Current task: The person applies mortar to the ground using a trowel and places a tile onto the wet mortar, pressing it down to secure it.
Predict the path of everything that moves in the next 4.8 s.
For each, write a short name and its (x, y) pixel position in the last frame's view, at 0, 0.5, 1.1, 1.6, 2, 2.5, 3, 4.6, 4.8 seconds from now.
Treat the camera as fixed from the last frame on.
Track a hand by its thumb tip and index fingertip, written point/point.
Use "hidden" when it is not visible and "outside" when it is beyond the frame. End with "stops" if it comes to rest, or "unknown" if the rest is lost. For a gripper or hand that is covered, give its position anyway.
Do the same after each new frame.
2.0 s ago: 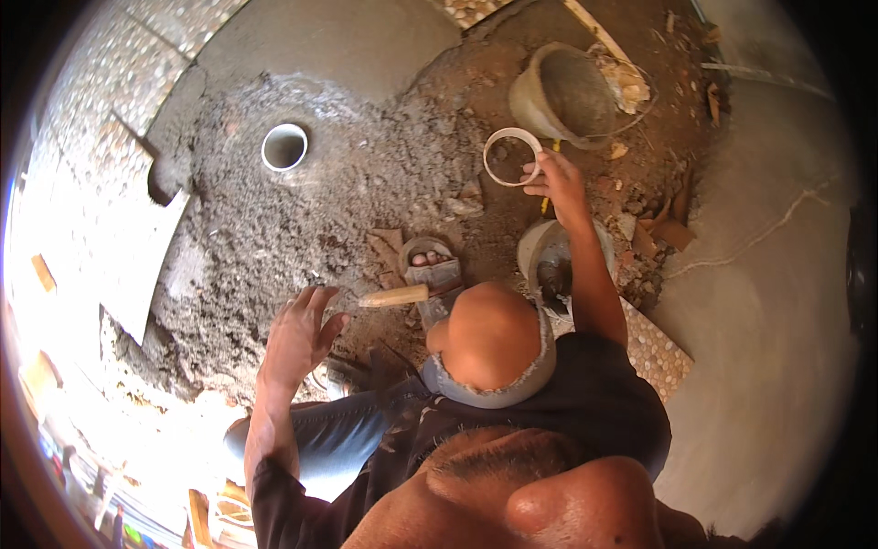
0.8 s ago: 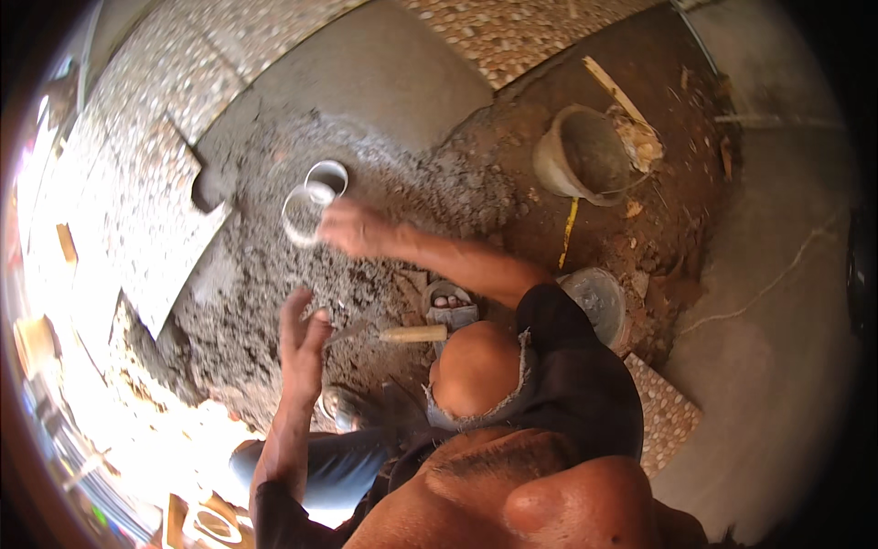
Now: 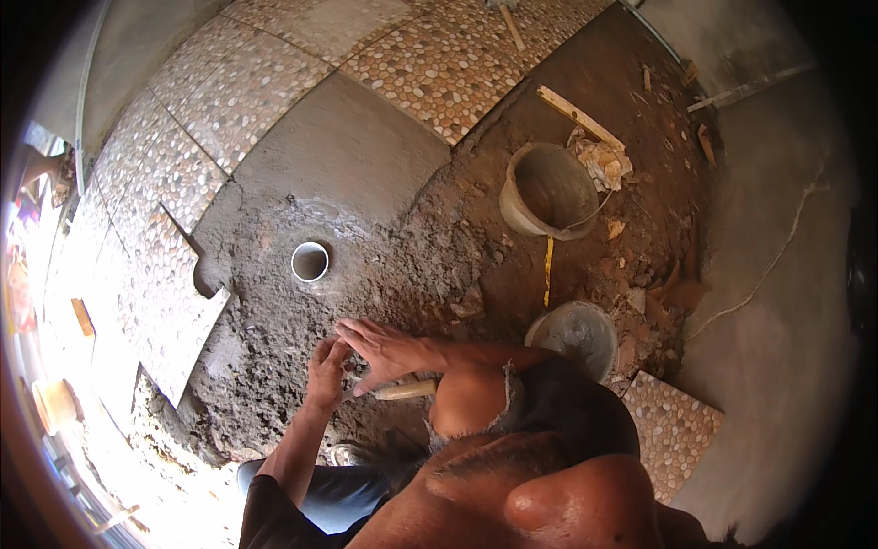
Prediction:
short white PVC pipe coupling: (325, 361) (338, 362) (427, 297) (504, 299) stops
trowel with wooden handle: (380, 393) (380, 393) (380, 393) (380, 393) (378, 398) (355, 399) (373, 367) (206, 361) (172, 389)
left hand: (341, 339)/(346, 338) (306, 333)/(342, 329) (353, 348)/(358, 342) (399, 378)/(389, 363) (380, 374)/(365, 353) (325, 352)/(309, 338) (330, 367)/(313, 351) (280, 412)/(278, 401) (191, 427)/(188, 414)
right hand: (361, 387)/(338, 327) (349, 380)/(328, 326) (432, 313)/(430, 267) (451, 329)/(450, 317) (421, 392)/(407, 373) (389, 394)/(381, 376) (398, 376)/(393, 352) (227, 345)/(220, 333) (196, 381)/(189, 365)

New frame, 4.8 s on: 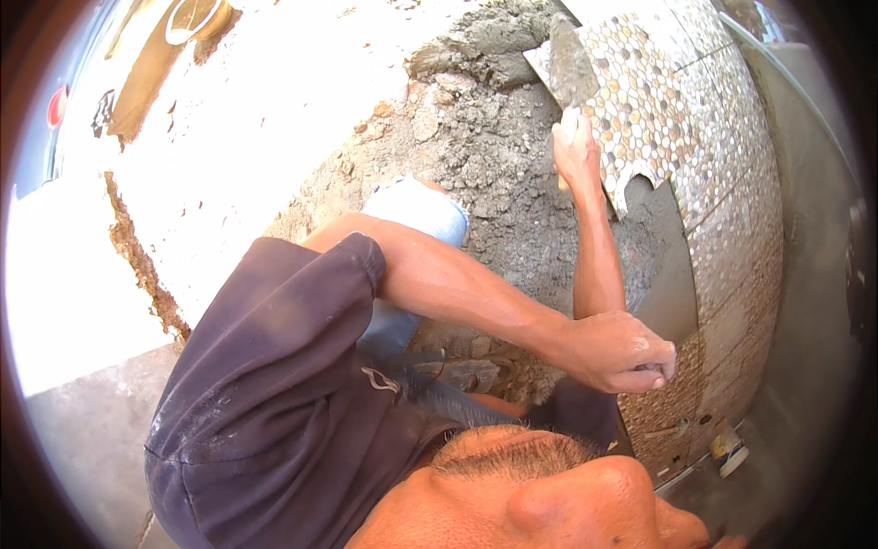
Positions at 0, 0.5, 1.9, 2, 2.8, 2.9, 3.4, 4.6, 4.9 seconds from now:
trowel with wooden handle: (572, 96) (502, 67) (606, 383) (607, 383) (592, 365) (589, 366) (581, 393) (523, 75) (521, 56)
left hand: (656, 387)/(659, 374) (681, 362)/(684, 350) (630, 239)/(623, 234) (627, 240)/(621, 236) (618, 283)/(606, 266) (614, 281)/(604, 265) (629, 287)/(620, 269) (488, 378)/(495, 326) (485, 381)/(497, 339)
right hand: (561, 128)/(574, 119) (488, 76)/(498, 84) (573, 378)/(579, 383) (572, 380)/(579, 383) (568, 373)/(567, 371) (566, 370)/(567, 370) (568, 390)/(556, 389) (517, 57)/(517, 60) (513, 49)/(507, 55)

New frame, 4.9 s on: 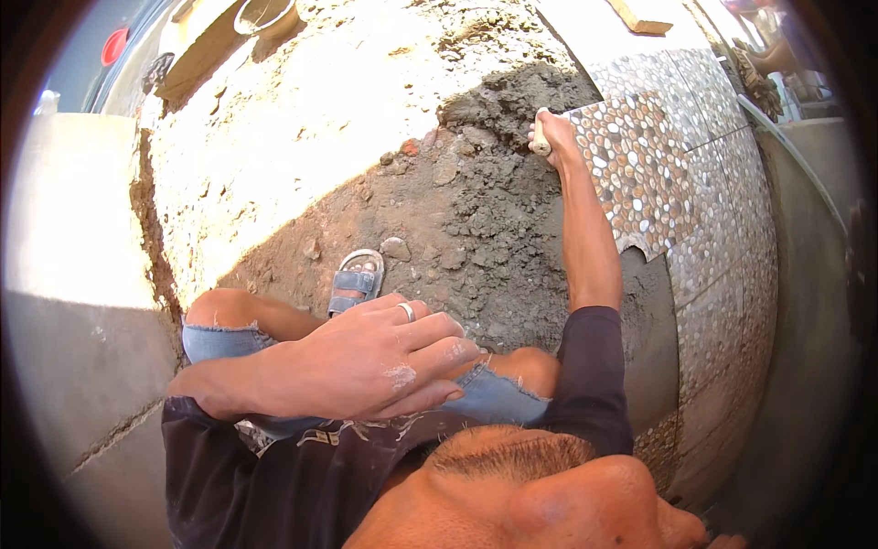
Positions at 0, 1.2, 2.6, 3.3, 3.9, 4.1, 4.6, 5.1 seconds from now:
trowel with wooden handle: (542, 121) (605, 398) (547, 410) (596, 389) (560, 418) (572, 422) (588, 405) (589, 387)
left hand: (450, 394)/(468, 355) (575, 370)/(595, 358) (577, 361)/(581, 358) (561, 356)/(574, 357) (475, 349)/(496, 349) (460, 342)/(490, 334) (458, 330)/(491, 323) (457, 321)/(492, 310)
right hand: (537, 114)/(531, 119) (587, 411)/(600, 406) (527, 418)/(541, 419) (582, 410)/(594, 401) (551, 433)/(559, 427) (560, 435)/(561, 429) (584, 419)/(576, 414) (591, 392)/(581, 385)

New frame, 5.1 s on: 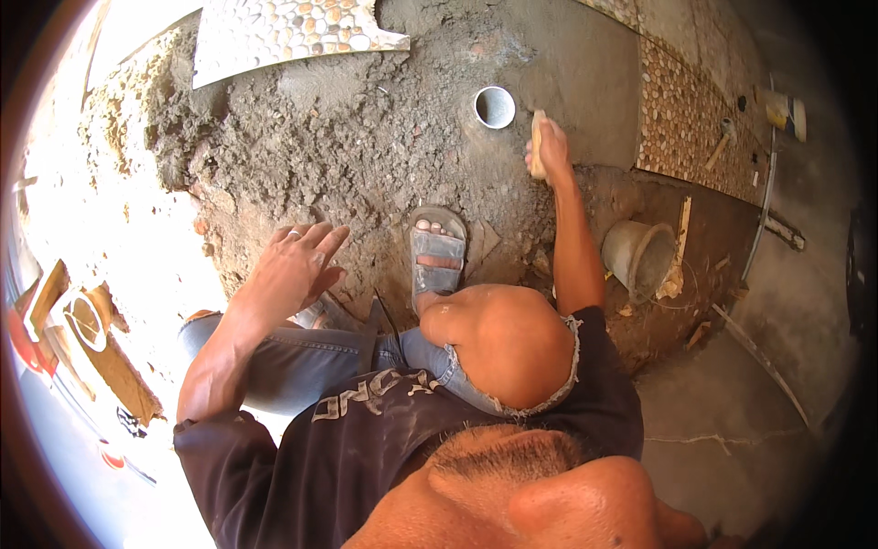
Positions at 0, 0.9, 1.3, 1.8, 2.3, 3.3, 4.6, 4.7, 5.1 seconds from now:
trowel with wooden handle: (538, 115) (309, 101) (211, 81) (204, 123) (317, 155) (556, 80) (561, 103) (560, 105) (560, 169)
left hand: (337, 273)/(342, 226) (363, 304)/(368, 270) (336, 319)/(334, 293) (322, 314)/(324, 289) (323, 281)/(327, 242) (491, 78)/(477, 59) (477, 86)/(482, 76) (477, 88)/(479, 76) (462, 103)/(460, 88)
right hand: (544, 118)/(532, 122) (349, 126)/(336, 95) (229, 100)/(229, 78) (215, 142)/(219, 135) (341, 173)/(332, 149) (552, 120)/(564, 91) (586, 124)/(579, 106) (587, 121)/(580, 108) (576, 188)/(575, 179)

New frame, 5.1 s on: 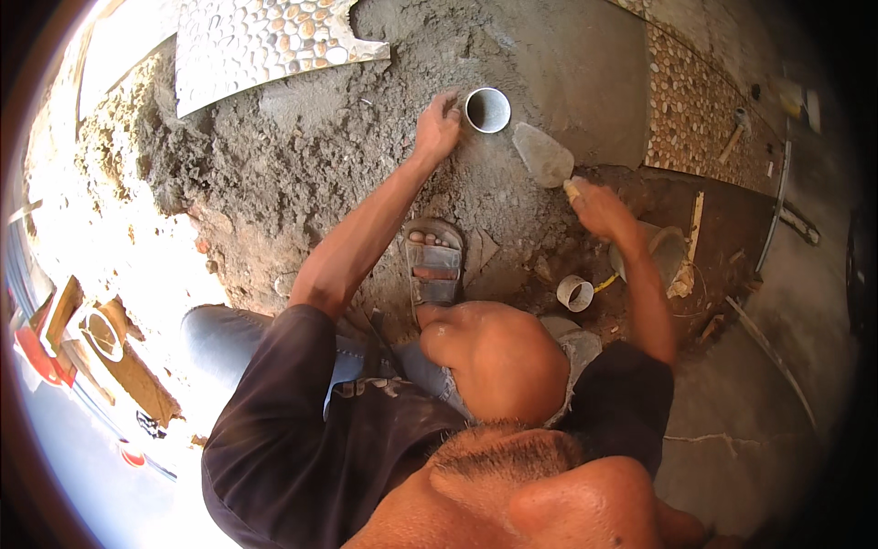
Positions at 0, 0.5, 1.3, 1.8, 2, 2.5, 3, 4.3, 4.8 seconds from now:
trowel with wooden handle: (560, 176) (553, 117) (561, 90) (574, 147) (585, 163) (561, 67) (590, 154) hidden hidden
left hand: (455, 109)/(453, 93) (438, 154)/(440, 138) (381, 247)/(378, 226) (346, 288)/(350, 247) (341, 289)/(344, 247) (345, 276)/(346, 237) (347, 275)/(351, 236) (343, 295)/(345, 251) (306, 234)/(297, 204)
right hand: (576, 196)/(576, 186) (572, 153)/(575, 128) (570, 101)/(569, 100) (573, 161)/(577, 153) (585, 179)/(583, 176) (566, 88)/(570, 86) (590, 182)/(598, 167) (471, 318)/(480, 318) (396, 60)/(401, 52)

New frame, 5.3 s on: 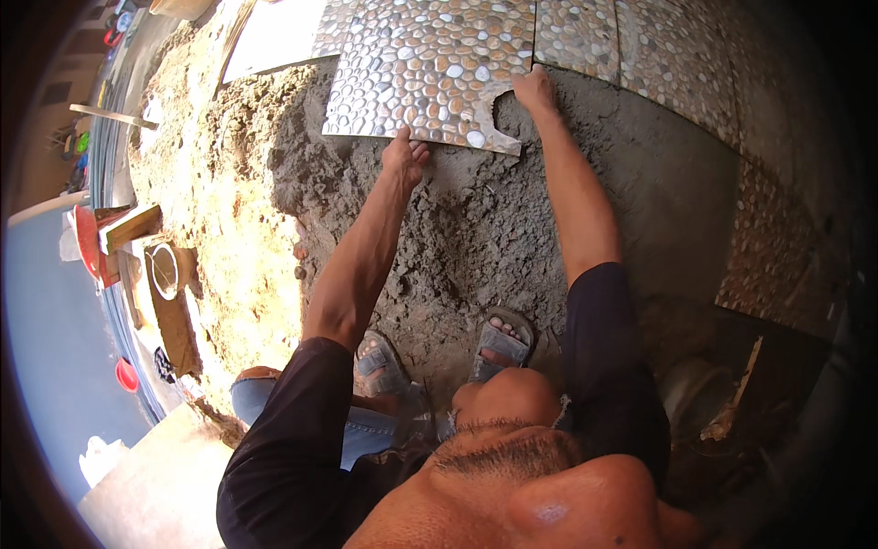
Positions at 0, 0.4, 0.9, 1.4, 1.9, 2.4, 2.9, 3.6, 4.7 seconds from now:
trowel with wooden handle: hidden hidden hidden hidden hidden hidden hidden (602, 330) (531, 251)
pebble-pattern tile with round cutout: (432, 69) (438, 68) (430, 69) (424, 127) (342, 261) (320, 209) (363, 172) (366, 166) (365, 180)
left hand: (401, 127)/(405, 137) (397, 118)/(411, 116) (383, 119)/(395, 112) (355, 169)/(361, 154) (220, 285)/(239, 263) (205, 268)/(205, 245) (268, 155)/(252, 136) (326, 148)/(287, 118) (338, 159)/(294, 123)
right hand: (511, 76)/(533, 64) (518, 62)/(524, 64) (505, 70)/(512, 55) (528, 137)/(534, 104) (478, 258)/(454, 226) (479, 216)/(448, 213) (581, 287)/(565, 275) (573, 381)/(585, 353) (544, 319)/(514, 284)

